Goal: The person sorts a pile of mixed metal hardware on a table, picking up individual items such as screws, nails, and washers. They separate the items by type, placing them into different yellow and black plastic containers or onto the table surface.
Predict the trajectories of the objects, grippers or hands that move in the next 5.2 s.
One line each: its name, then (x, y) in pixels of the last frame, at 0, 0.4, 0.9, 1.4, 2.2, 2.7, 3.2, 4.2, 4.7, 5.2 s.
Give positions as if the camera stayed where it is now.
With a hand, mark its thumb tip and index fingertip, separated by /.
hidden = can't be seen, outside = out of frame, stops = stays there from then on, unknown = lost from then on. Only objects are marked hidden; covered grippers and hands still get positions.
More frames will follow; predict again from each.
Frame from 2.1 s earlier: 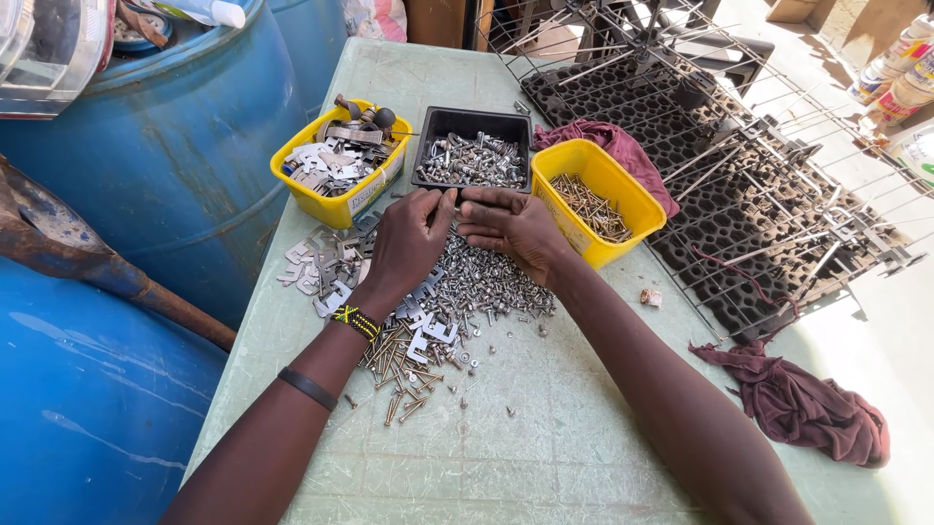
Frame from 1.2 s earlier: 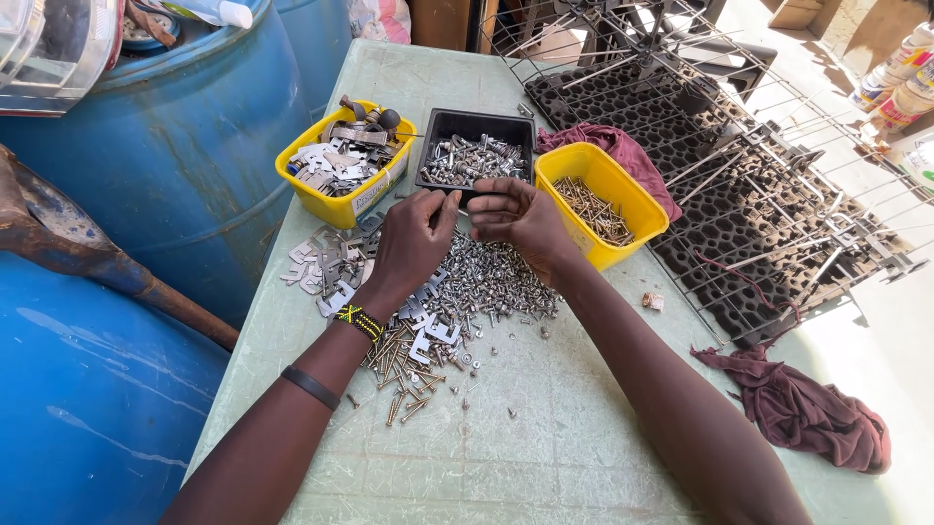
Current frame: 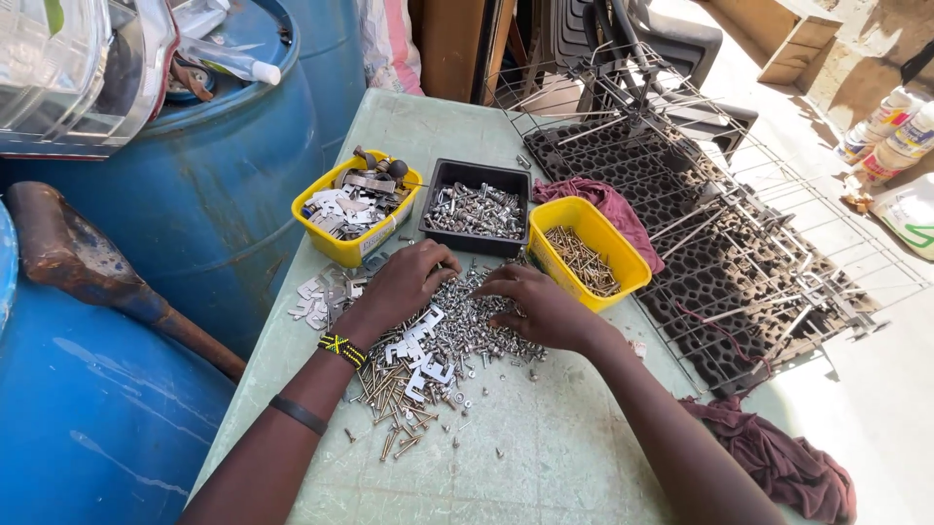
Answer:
notched silver metal plate: hidden hidden hidden hidden hidden hidden hidden hidden (444, 302) (447, 267)
small silver screw: hidden (497, 279) (491, 275) (503, 250) hidden hidden hidden hidden hidden hidden
left hand: (451, 266)/(456, 264) (471, 294)/(476, 279) (479, 276)/(485, 267) (477, 284)/(473, 283) (476, 278)/(477, 273) (475, 270)/(476, 258) (468, 247)/(470, 244) (436, 284)/(436, 289) (432, 304)/(427, 295) (444, 270)/(441, 260)
right hand: (488, 321)/(474, 295) (501, 287)/(495, 278) (492, 280)/(493, 275) (508, 256)/(501, 251) (495, 279)/(486, 270) (507, 218)/(504, 195) (487, 268)/(479, 256) (439, 325)/(436, 312) (446, 316)/(442, 288) (456, 268)/(453, 248)

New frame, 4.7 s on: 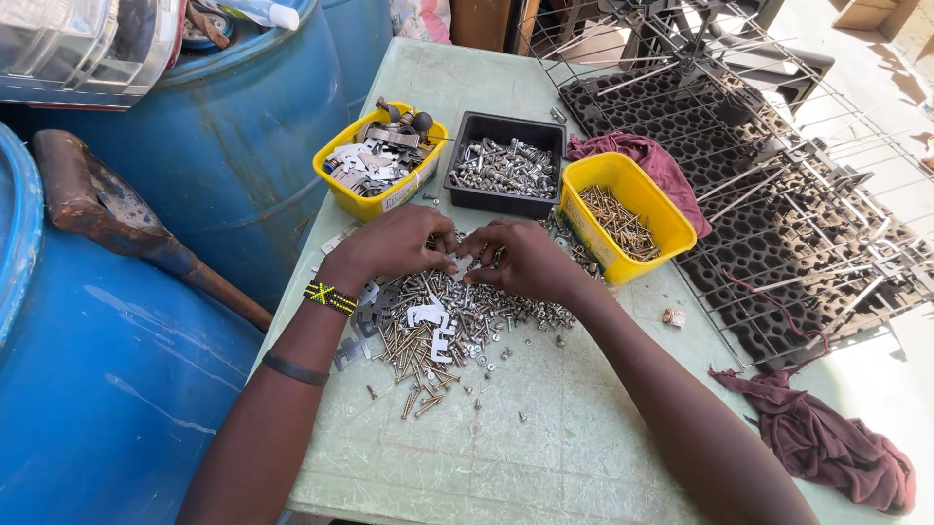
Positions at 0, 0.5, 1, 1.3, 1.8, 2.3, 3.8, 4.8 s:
notched silver metal plate: (464, 264) (468, 228) (482, 211) (475, 211) (477, 211) (480, 218) hidden hidden
small flat metal clip: hidden (463, 219) (375, 141) hidden hidden hidden hidden hidden
left hand: (453, 266)/(447, 257) (465, 230)/(462, 221) (376, 140)/(377, 135) (394, 152)/(409, 140) (475, 211)/(471, 207) (385, 147)/(388, 133) (438, 255)/(389, 253) (474, 262)/(452, 239)
right hand: (466, 279)/(462, 250) (477, 228)/(474, 208) (498, 214)/(494, 189) (491, 217)/(482, 210) (487, 216)/(482, 198) (480, 232)/(478, 218) (490, 257)/(484, 226) (518, 307)/(527, 249)

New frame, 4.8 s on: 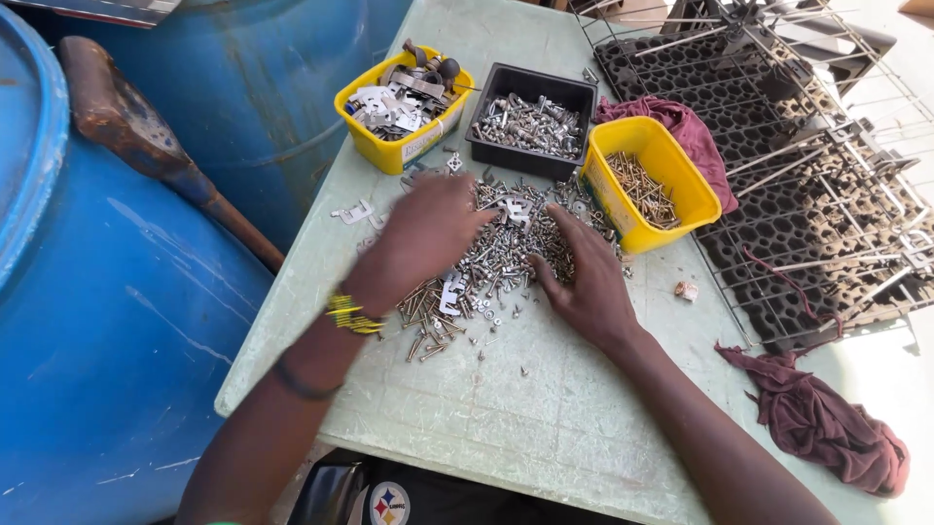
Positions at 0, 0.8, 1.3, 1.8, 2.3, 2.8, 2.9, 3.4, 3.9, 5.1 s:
notched silver metal plate: hidden hidden (571, 216) (551, 228) (552, 233) (549, 234) (551, 233) hidden hidden hidden
left hand: (493, 215)/(473, 190) (482, 250)/(495, 221) (529, 205)/(535, 196) (543, 227)/(545, 214) (419, 110)/(410, 111) unknown
right hand: (534, 262)/(548, 206) (532, 250)/(542, 213) (573, 234)/(582, 208) (554, 235)/(563, 220) (561, 235)/(558, 220) (562, 232)/(561, 210) (568, 229)/(570, 200) (574, 251)/(561, 234) (540, 277)/(538, 232) (563, 232)/(563, 213)

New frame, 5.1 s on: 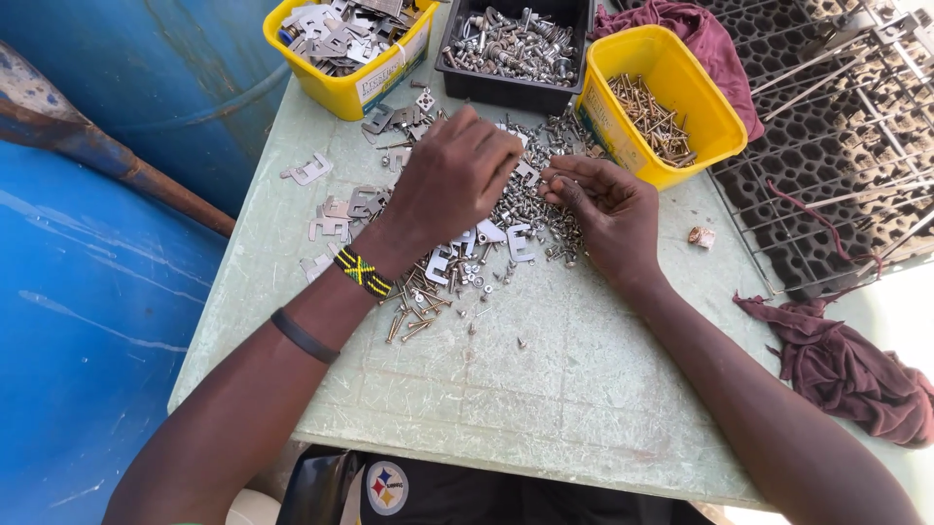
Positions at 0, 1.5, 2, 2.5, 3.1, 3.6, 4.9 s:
left hand: (517, 157)/(519, 150) (565, 170)/(591, 161) (561, 174)/(583, 168) (494, 141)/(507, 134) (509, 153)/(500, 148) (503, 111)/(503, 111) (526, 126)/(528, 118)
right hand: (553, 185)/(553, 161) (579, 183)/(578, 138) (570, 191)/(578, 131) (541, 3)/outside (526, 150)/(519, 146) (526, 165)/(528, 164) (615, 96)/(602, 80)

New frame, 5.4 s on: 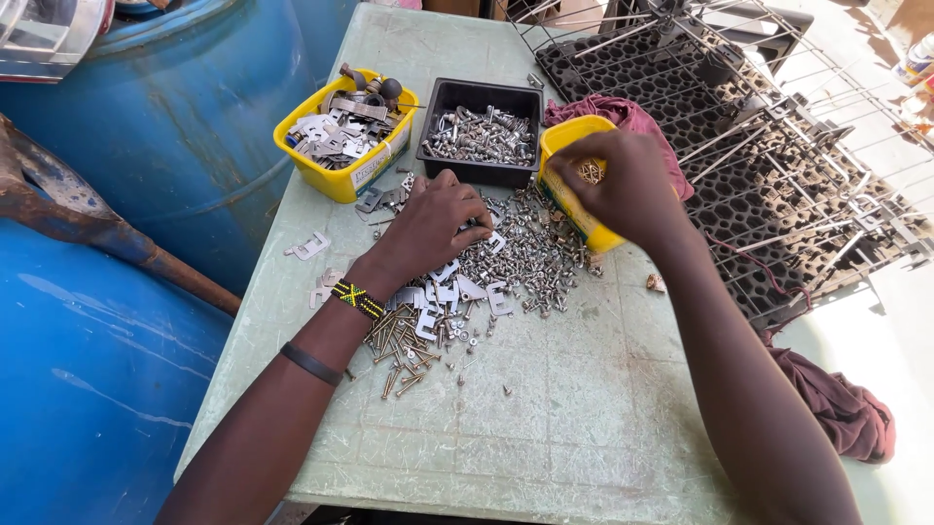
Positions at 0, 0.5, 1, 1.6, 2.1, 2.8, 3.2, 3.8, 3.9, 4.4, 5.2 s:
small silver screw: hidden hidden hidden hidden hidden hidden hidden hidden hidden (508, 224) (498, 193)
left hand: (493, 229)/(486, 225) (492, 232)/(484, 221) (490, 202)/(493, 197) (349, 126)/(357, 98) (461, 173)/(462, 159) (436, 166)/(454, 153) (490, 205)/(494, 194) (499, 242)/(494, 213) (497, 241)/(489, 214) (497, 226)/(492, 200) (501, 194)/(502, 182)
right hand: (554, 172)/(548, 159) (502, 239)/(505, 236) (493, 216)/(496, 215) (497, 223)/(490, 195) (501, 196)/(491, 178) (499, 224)/(497, 218) (508, 216)/(500, 199) (539, 210)/(519, 189) (528, 232)/(501, 205) (513, 231)/(510, 220) (503, 198)/(503, 181)

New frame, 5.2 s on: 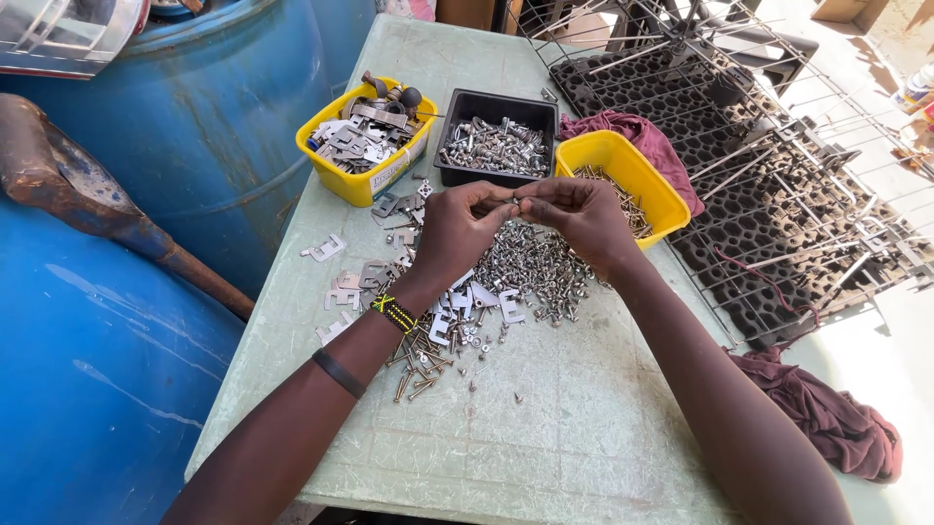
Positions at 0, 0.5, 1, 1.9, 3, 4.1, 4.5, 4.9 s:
small silver screw: (515, 203) (518, 215) (531, 127) hidden hidden hidden hidden hidden
left hand: (518, 203)/(520, 191) (510, 210)/(510, 202) (513, 236)/(515, 222) (514, 243)/(507, 237) (502, 209)/(499, 205) (526, 256)/(518, 245) (516, 237)/(508, 234) (485, 201)/(494, 208)
right hand: (521, 207)/(521, 191) (526, 216)/(522, 194) (535, 130)/(535, 113) (530, 249)/(530, 241) (513, 192)/(510, 184) (537, 135)/(539, 116) (529, 232)/(516, 219) (506, 258)/(503, 238)

